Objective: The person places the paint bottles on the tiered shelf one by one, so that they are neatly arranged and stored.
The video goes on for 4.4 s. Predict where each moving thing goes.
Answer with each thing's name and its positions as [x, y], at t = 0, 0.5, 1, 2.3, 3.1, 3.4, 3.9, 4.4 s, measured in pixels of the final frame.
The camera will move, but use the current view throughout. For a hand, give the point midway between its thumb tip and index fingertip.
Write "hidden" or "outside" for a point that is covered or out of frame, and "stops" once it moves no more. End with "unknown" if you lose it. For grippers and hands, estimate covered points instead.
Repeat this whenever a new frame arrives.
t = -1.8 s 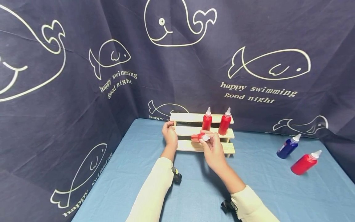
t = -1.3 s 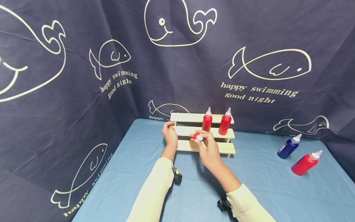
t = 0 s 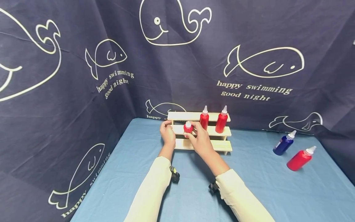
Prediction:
red paint bottle: [188, 129] [187, 126] [184, 123] stops
right hand: [190, 130] [189, 126] [186, 122] [185, 123] [186, 123] [187, 123] [190, 128] [193, 138]

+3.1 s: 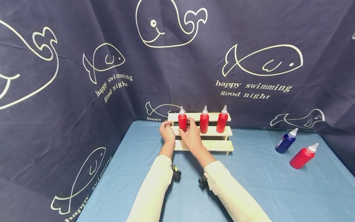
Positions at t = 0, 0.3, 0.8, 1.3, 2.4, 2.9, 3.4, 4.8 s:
right hand: [185, 124] [187, 124] [190, 129] [194, 139] [241, 140] [262, 141] [275, 137] [295, 145]

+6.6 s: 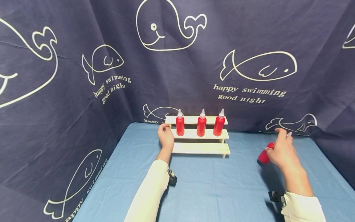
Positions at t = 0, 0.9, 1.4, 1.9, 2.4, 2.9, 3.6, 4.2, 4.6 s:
red paint bottle: [268, 153] [257, 144] [257, 146] [252, 146] [242, 146] [233, 144] [224, 140] [220, 141] [219, 140]
right hand: [277, 140] [263, 137] [259, 131] [256, 131] [248, 131] [240, 130] [233, 129] [224, 132] [224, 132]

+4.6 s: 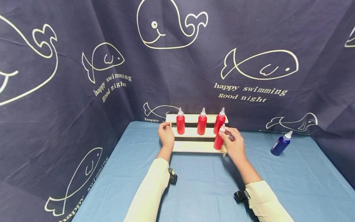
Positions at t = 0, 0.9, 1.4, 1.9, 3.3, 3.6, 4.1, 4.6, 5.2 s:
right hand: [225, 131] [226, 132] [226, 132] [232, 132] [268, 131] [278, 134] [286, 139] [286, 140] [288, 143]

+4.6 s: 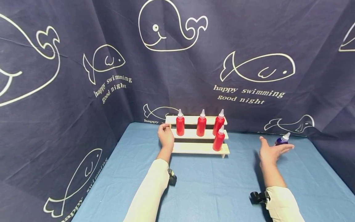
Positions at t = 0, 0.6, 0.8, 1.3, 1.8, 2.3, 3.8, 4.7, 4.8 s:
blue paint bottle: [281, 142] [281, 142] [280, 144] [277, 144] [276, 144] [267, 145] [250, 141] [244, 141] [241, 142]
right hand: [283, 141] [286, 144] [289, 146] [282, 143] [281, 142] [275, 140] [259, 137] [251, 138] [250, 138]

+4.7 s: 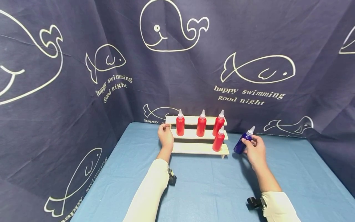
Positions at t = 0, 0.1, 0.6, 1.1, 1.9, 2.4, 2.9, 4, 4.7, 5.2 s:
blue paint bottle: [243, 142] [241, 143] [238, 143] [236, 144] [232, 145] [229, 147] [225, 148] [215, 148] [209, 147] [207, 146]
right hand: [251, 138] [249, 139] [245, 139] [245, 141] [239, 139] [235, 140] [231, 140] [221, 142] [214, 145] [211, 146]

